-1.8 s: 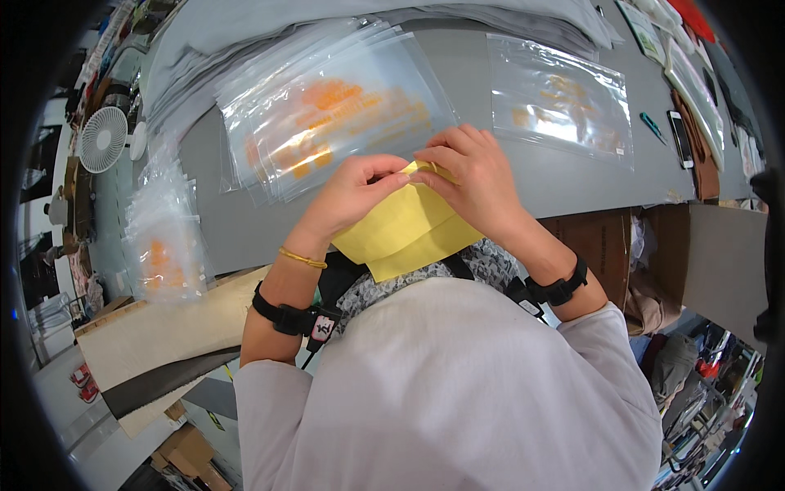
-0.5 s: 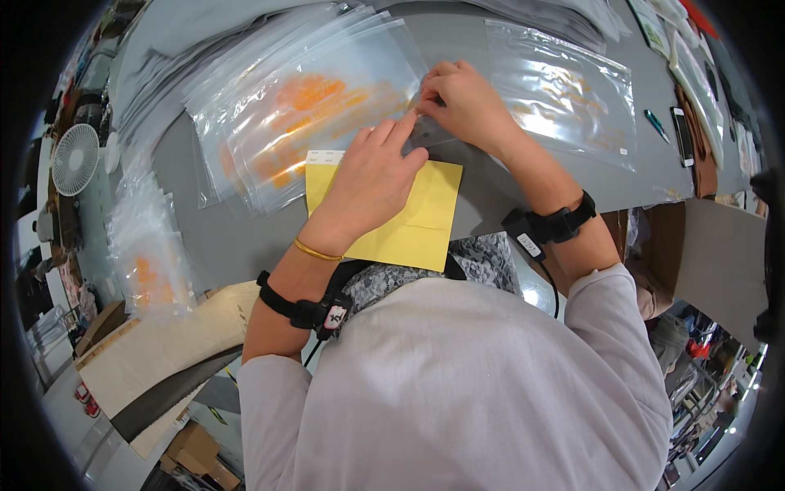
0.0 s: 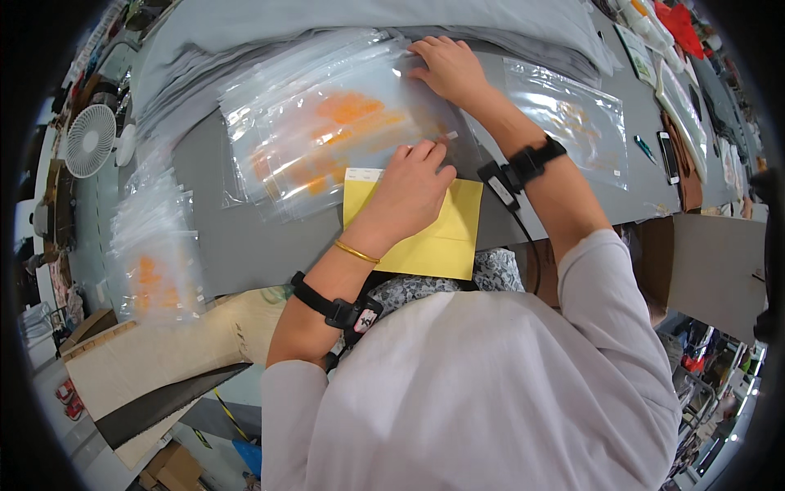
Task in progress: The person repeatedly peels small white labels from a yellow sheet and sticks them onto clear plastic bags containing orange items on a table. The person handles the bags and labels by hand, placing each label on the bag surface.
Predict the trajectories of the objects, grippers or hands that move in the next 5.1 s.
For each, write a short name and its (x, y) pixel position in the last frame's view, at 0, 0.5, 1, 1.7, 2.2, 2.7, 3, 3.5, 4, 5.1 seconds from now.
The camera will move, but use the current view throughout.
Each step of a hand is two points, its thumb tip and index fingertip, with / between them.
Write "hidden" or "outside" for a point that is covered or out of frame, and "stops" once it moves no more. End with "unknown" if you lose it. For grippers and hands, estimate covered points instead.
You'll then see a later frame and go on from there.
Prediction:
yellow label sheet: (421, 231) (387, 255) (428, 246) (457, 232) (449, 251) (451, 247) (447, 245) (411, 248) (423, 261) (423, 224)
clear bag with orange print: (362, 125) (441, 105) (575, 127) (575, 127) (575, 127) (575, 127) (575, 127) hidden hidden hidden
clear bag with orange print: hidden (354, 128) (354, 128) (427, 128) (408, 144) (408, 142) (392, 140) (548, 116) (565, 120) (565, 120)
small white label: hidden hidden (425, 180) (511, 130) (479, 155) (472, 160) (470, 154) hidden hidden hidden
small white label: hidden hidden hidden hidden hidden hidden hidden hidden (442, 201) (430, 131)
left hand: (441, 185)/(440, 179) (386, 197)/(384, 200) (429, 194)/(430, 188) (448, 187)/(447, 182) (432, 217)/(436, 205) (431, 216)/(426, 215) (428, 214)/(425, 211) (415, 213)/(410, 214) (432, 202)/(439, 200) (424, 182)/(418, 177)
right hand: (415, 72)/(418, 57) (517, 52)/(519, 48) (448, 188)/(445, 175) (509, 131)/(510, 131) (485, 150)/(488, 151) (480, 153)/(493, 139) (456, 109)/(470, 96) (586, 101)/(601, 92) (440, 201)/(444, 193) (436, 126)/(442, 128)

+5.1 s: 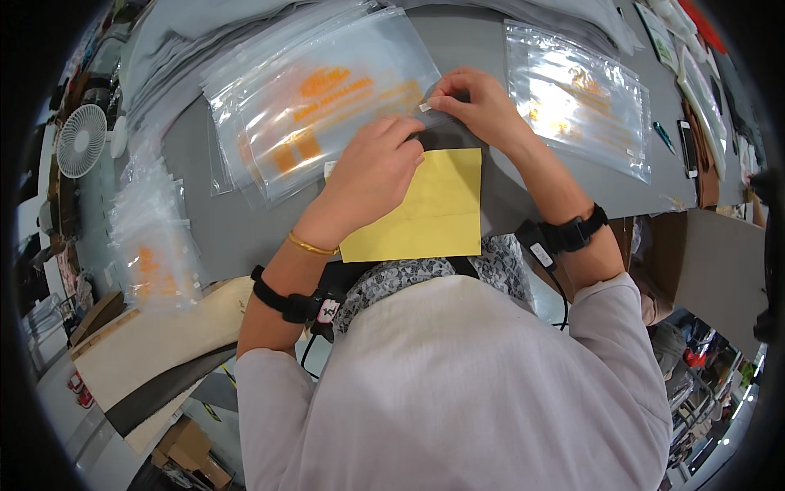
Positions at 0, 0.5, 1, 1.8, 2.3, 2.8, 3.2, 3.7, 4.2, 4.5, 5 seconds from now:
yellow label sheet: (417, 209) (423, 208) (404, 221) (411, 224) (404, 239) (415, 218) (419, 222) (399, 221) (394, 228) (425, 213) (412, 231)
clear bag with orange print: (340, 102) (340, 102) (337, 107) (554, 89) (554, 89) (554, 89) (554, 89) (554, 89) hidden hidden hidden
clear bag with orange print: hidden hidden hidden (328, 113) (328, 113) (328, 113) (328, 113) (318, 115) (506, 73) (572, 96) (572, 96)
small white label: hidden hidden hidden (416, 161) (400, 181) (405, 121) (402, 125) (401, 124) hidden hidden hidden
left hand: (418, 162)/(413, 157) (421, 161)/(416, 155) (407, 177)/(399, 172) (413, 169)/(418, 168) (405, 182)/(420, 179) (398, 177)/(401, 166) (403, 183)/(402, 170) (376, 184)/(385, 171) (370, 191)/(371, 186) (405, 171)/(406, 168) (405, 181)/(419, 169)
right hand: (434, 100)/(441, 102) (430, 107)/(437, 103) (410, 53)/(426, 57) (449, 158)/(442, 141) (426, 175)/(422, 167) (415, 112)/(421, 111) (414, 117)/(423, 112) (396, 60)/(412, 61) (582, 45)/(590, 42) (476, 137)/(476, 116) (424, 176)/(427, 162)

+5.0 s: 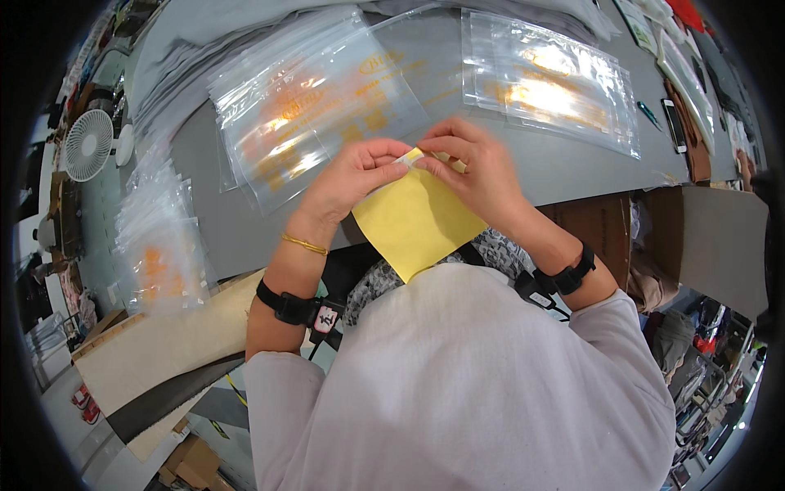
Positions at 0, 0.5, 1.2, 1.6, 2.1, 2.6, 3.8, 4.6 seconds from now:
yellow label sheet: (416, 215) (413, 217) (435, 185) (440, 192) (445, 187) (440, 203) (431, 192) (415, 228)
clear bag with orange print: (358, 104) (358, 104) (358, 104) (358, 104) (358, 104) (375, 105) (371, 95) (544, 76)
small white label: (411, 160) (408, 163) (430, 141) (439, 140) (461, 128) hidden hidden hidden
left hand: (407, 168)/(419, 157) (404, 168)/(416, 157) (422, 143)/(431, 143) (434, 141)/(443, 138) (435, 141)/(440, 140) (411, 170)/(408, 161) (395, 182)/(390, 176) (403, 176)/(418, 170)
right hand: (424, 162)/(427, 149) (418, 159)/(425, 153) (451, 140)/(460, 133) (450, 141)/(457, 136) (468, 125)/(473, 121) (517, 91)/(517, 91) (447, 57)/(458, 54) (418, 165)/(413, 157)

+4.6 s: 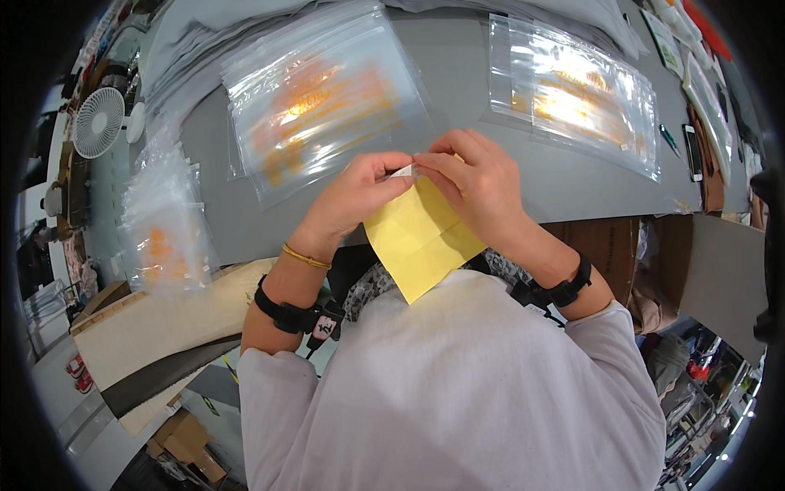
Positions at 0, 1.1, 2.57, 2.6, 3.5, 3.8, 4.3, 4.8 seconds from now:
yellow label sheet: (420, 233) (430, 212) (414, 221) (413, 221) (434, 197) (434, 194) (434, 199) (424, 204)
clear bag with orange print: hidden hidden (327, 101) (327, 101) (327, 101) (327, 101) (327, 101) (372, 101)
small white label: (408, 169) (402, 127) hidden hidden hidden hidden hidden hidden
small white label: hidden hidden (413, 169) (412, 169) (422, 105) (408, 104) (411, 105) hidden
left hand: (412, 180)/(428, 174) (398, 178)/(396, 168) (414, 186)/(423, 173) (413, 186)/(423, 173) (398, 182)/(391, 176) (404, 165)/(392, 158) (409, 165)/(402, 156) (390, 203)/(390, 199)
right hand: (429, 170)/(424, 162) (413, 122)/(420, 111) (424, 172)/(426, 153) (423, 172)/(425, 155) (427, 111)/(431, 109) (412, 99)/(418, 98) (415, 89)/(430, 83) (477, 45)/(476, 52)

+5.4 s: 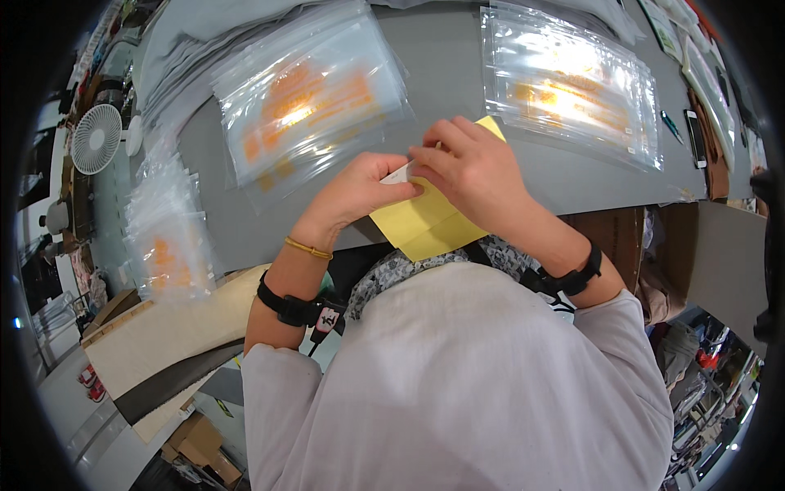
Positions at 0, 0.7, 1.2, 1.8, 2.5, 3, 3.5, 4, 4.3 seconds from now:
yellow label sheet: (429, 215) (433, 194) (429, 204) (418, 202) (420, 218) (419, 209) (420, 188) (418, 191) (420, 200)
clear bag with orange print: (319, 108) (319, 108) (319, 108) (417, 71) (566, 87) stops
small white label: (406, 168) (393, 109) (390, 118) hidden hidden hidden hidden hidden hidden
small white label: hidden hidden hidden hidden (399, 174) (407, 157) (390, 93) (392, 100) (407, 91)
left hand: (421, 187)/(425, 183) (392, 178)/(386, 168) (395, 172)/(391, 164) (381, 197)/(385, 192) (402, 185)/(413, 174) (392, 177)/(404, 174) (384, 152)/(381, 145) (385, 150)/(384, 142) (386, 165)/(386, 158)
right hand: (436, 170)/(422, 154) (404, 100)/(409, 98) (397, 102)/(413, 97) (495, 32)/(503, 38) (412, 177)/(417, 166) (404, 151)/(415, 147) (393, 88)/(401, 89) (394, 89)/(408, 86) (393, 65)/(415, 66)

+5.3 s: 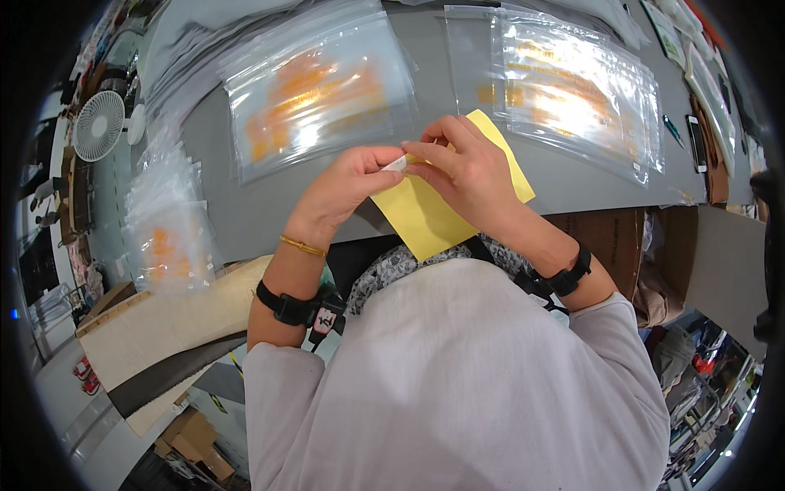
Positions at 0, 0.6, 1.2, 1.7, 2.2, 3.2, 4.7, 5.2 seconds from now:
yellow label sheet: (442, 203) (435, 201) (425, 204) (420, 203) (420, 209) (439, 194) (425, 207) (414, 208)
clear bag with orange print: (321, 96) (321, 96) (321, 96) (321, 96) (323, 101) (525, 80) stops
small white label: (399, 163) (392, 168) (403, 102) (398, 112) (418, 97) hidden hidden hidden
small white label: hidden hidden hidden hidden hidden (402, 156) (399, 116) (414, 107)
left hand: (403, 173)/(424, 161) (396, 183)/(422, 168) (382, 171)/(390, 160) (387, 163)/(390, 153) (379, 180)/(380, 169) (395, 153)/(409, 152) (394, 165)/(387, 158) (376, 171)/(375, 173)
right hand: (419, 169)/(412, 149) (408, 165)/(406, 157) (410, 99)/(418, 98) (403, 109)/(415, 105) (408, 58)/(421, 56) (410, 158)/(421, 148) (402, 114)/(414, 112) (399, 66)/(417, 67)

